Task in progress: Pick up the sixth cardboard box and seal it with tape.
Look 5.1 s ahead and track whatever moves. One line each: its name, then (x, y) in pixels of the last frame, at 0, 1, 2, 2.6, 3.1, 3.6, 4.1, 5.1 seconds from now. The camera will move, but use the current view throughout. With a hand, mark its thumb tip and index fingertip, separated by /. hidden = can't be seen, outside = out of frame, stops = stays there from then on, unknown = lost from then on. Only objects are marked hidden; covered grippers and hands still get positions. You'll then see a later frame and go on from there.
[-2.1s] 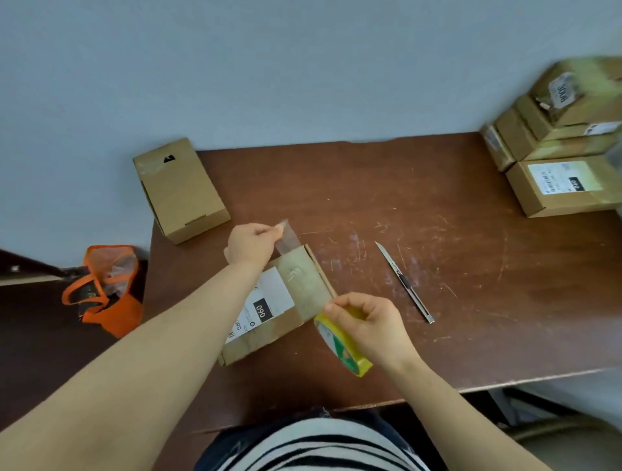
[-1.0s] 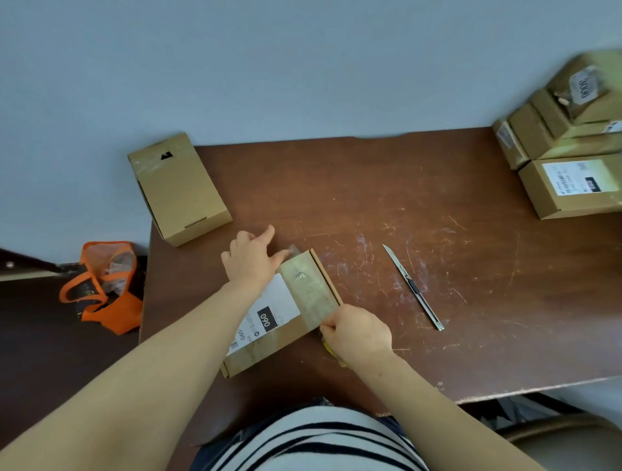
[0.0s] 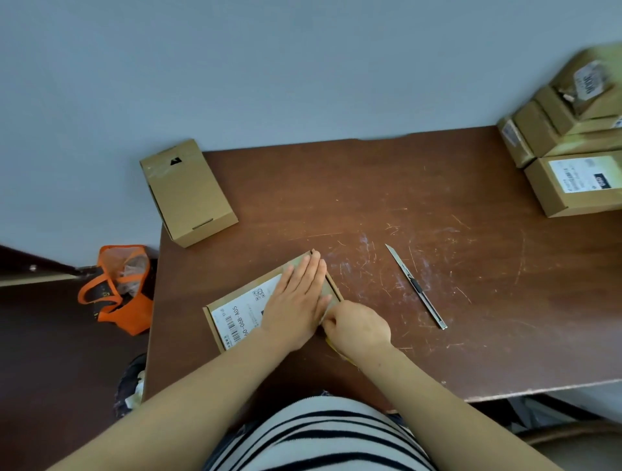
flat cardboard box with white label: (274, 311) (262, 307) (290, 299) (278, 309) (267, 289) (271, 287) (269, 289) (253, 303)
yellow roll of packing tape: (340, 350) (350, 301) (347, 315) (316, 265) (303, 257) (356, 336) (356, 332) (319, 284)
left hand: (325, 290)/(319, 271) (307, 298)/(315, 254) (319, 301)/(329, 233) (297, 267)/(284, 223) (312, 303)/(271, 249) (306, 310)/(272, 249) (333, 269)/(316, 240) (306, 280)/(294, 238)
right hand: (329, 314)/(330, 328) (318, 265)/(309, 253) (330, 279)/(355, 247) (313, 259)/(312, 229) (296, 250)/(281, 221) (327, 298)/(326, 306) (339, 300)/(326, 306) (291, 254)/(276, 234)

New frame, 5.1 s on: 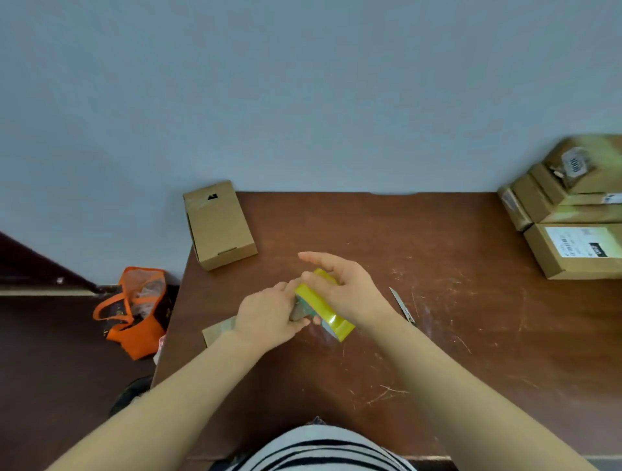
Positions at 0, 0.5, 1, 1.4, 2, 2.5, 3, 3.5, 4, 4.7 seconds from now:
flat cardboard box with white label: (262, 325) (273, 355) (268, 322) (269, 323) (266, 320) (271, 302) (278, 303) stops
yellow roll of packing tape: (324, 307) (331, 333) (291, 279) (329, 383) (334, 387) (331, 379) (327, 376) (320, 379) stops
silver utility knife: (406, 312) (406, 312) (406, 312) (406, 312) (406, 312) (406, 312) (406, 312) (414, 321) (358, 332) (389, 335)
left hand: (312, 308)/(306, 270) (309, 329)/(310, 305) (308, 352)/(268, 288) (309, 353)/(268, 301) (323, 280)/(291, 254) (339, 297)/(317, 259) (324, 334)/(315, 359) (319, 346)/(321, 348) (319, 346)/(319, 351) (314, 344)/(313, 348)
right hand: (302, 278)/(292, 260) (309, 296)/(326, 260) (279, 266)/(280, 245) (316, 347)/(306, 340) (318, 356)/(308, 360) (319, 348)/(315, 329) (317, 355)/(331, 326) (416, 332)/(421, 317) (354, 325)/(358, 333) (387, 339)/(393, 330)

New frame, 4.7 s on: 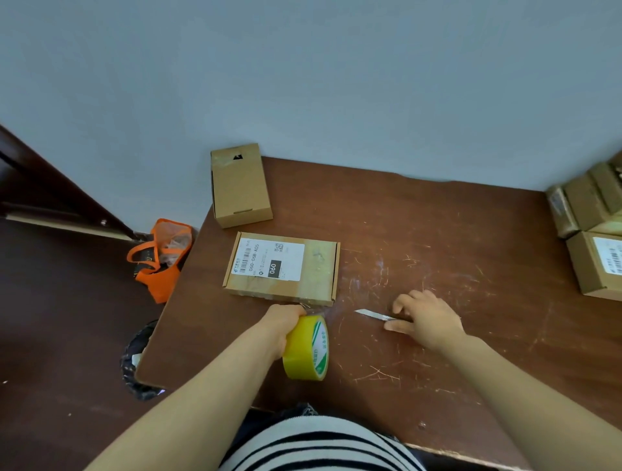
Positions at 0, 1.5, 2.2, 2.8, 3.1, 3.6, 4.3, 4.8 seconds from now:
yellow roll of packing tape: (306, 348) (271, 337) (287, 314) (354, 274) (393, 260) (383, 253) (383, 260) (385, 278)
silver utility knife: (387, 318) (404, 318) stops
left hand: (311, 313)/(310, 316) (274, 297)/(274, 285) (285, 271)/(287, 277) (357, 249)/(357, 240) (401, 234)/(382, 193) (388, 208)/(397, 222) (392, 241)/(393, 232) (395, 251)/(405, 239)
right hand: (385, 322)/(394, 315) (332, 307)/(302, 274) (326, 276)/(307, 267) (371, 236)/(372, 233) (412, 212)/(412, 210) (407, 223)/(403, 215) (411, 228)/(404, 221) (411, 247)/(406, 248)

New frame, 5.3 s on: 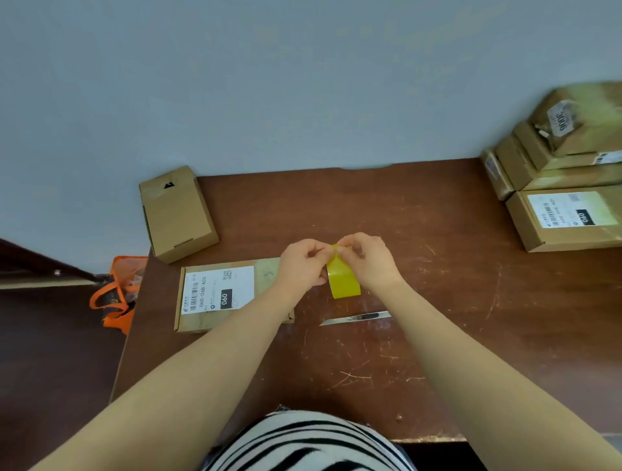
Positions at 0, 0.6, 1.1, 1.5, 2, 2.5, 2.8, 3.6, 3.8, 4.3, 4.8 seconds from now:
flat cardboard box with white label: (234, 294) (234, 294) (234, 294) (234, 294) (240, 294) (311, 226) (411, 203) (575, 170) (591, 182) (590, 211) (548, 217)
yellow roll of packing tape: (342, 274) (289, 250) (340, 245) stops
left hand: (329, 247)/(331, 254) (267, 247)/(276, 247) (286, 289)/(274, 255) (283, 337)/(272, 292) (199, 299)/(176, 304) (256, 244)/(249, 224) (351, 202)/(360, 182) (564, 170)/(568, 142) (602, 179)/(599, 155) (600, 204)/(591, 197) (565, 213)/(554, 204)
right hand: (341, 248)/(340, 243) (284, 238)/(274, 226) (295, 259)/(287, 251) (270, 278)/(272, 254) (283, 294)/(290, 280) (369, 221)/(379, 212) (498, 231)/(507, 211) outside outside outside outside

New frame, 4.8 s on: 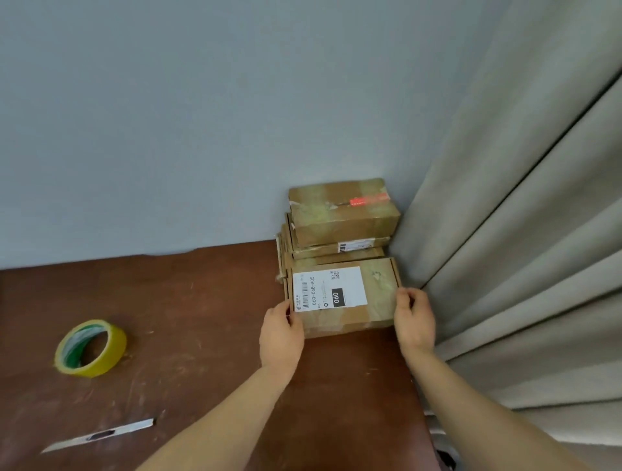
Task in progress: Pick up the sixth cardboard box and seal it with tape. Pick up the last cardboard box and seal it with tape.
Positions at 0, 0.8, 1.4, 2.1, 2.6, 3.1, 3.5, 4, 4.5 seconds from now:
flat cardboard box with white label: (344, 295) (351, 283) stops
left hand: (291, 310)/(294, 297) (211, 339)/(194, 320) outside outside outside outside outside outside outside
right hand: (406, 290)/(402, 291) (291, 308)/(290, 291) outside outside outside outside outside outside outside

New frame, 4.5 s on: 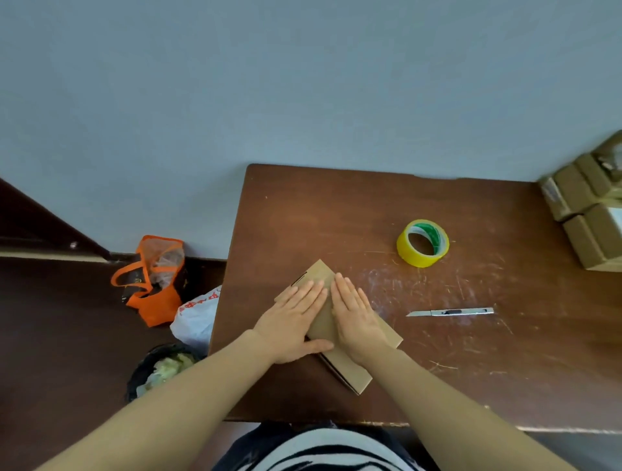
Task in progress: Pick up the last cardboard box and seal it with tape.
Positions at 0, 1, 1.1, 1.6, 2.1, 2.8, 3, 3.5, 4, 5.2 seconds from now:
yellow roll of packing tape: (423, 243) (420, 241) (418, 231) (401, 198) (399, 204) (392, 221) (384, 221) (369, 264) (341, 317) (335, 322)
plain cardboard box with black mark: (338, 325) (343, 273) (345, 272) (341, 277) stops
left hand: (335, 346)/(328, 286) (347, 301)/(317, 257) (356, 282)/(327, 247) (404, 196)/(392, 171) (398, 176)/(392, 181) (389, 185)/(383, 196) (380, 176)/(376, 190) (324, 175)/(325, 190) (308, 226)/(303, 237) (299, 244)/(293, 231)
right hand: (334, 310)/(336, 274) (427, 252)/(420, 249) (421, 241)/(418, 235) (403, 217)/(397, 210) (402, 214)/(403, 221) (404, 200)/(400, 211) (393, 211)/(393, 225) (370, 248)/(367, 265) (350, 301)/(350, 315) (332, 298)/(326, 313)

